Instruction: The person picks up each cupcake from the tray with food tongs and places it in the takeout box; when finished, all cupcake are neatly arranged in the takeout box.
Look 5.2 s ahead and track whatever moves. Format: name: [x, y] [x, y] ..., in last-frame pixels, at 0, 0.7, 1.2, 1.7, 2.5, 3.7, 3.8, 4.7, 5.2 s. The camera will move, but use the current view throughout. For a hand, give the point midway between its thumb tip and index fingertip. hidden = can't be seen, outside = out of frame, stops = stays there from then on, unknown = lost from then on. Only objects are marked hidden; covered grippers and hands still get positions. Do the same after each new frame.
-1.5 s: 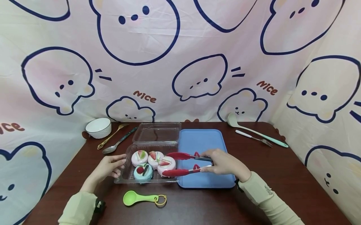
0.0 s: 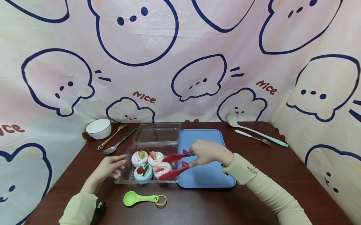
red-tipped food tongs: [180, 164] [180, 164] [180, 164] [179, 164] [193, 157] [256, 153] [256, 153] [253, 155] [253, 155]
right hand: [186, 163] [186, 163] [186, 163] [185, 164] [199, 158] [263, 157] [264, 158] [259, 158] [259, 159]

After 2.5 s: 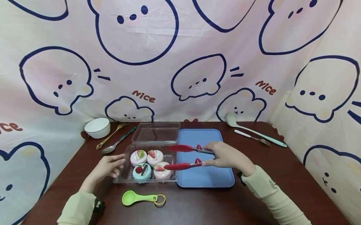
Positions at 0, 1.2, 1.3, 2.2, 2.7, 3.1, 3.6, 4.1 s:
red-tipped food tongs: [192, 157] [255, 153] [255, 153] [252, 155] stops
right hand: [198, 158] [262, 157] [262, 158] [258, 158] [258, 159] unknown

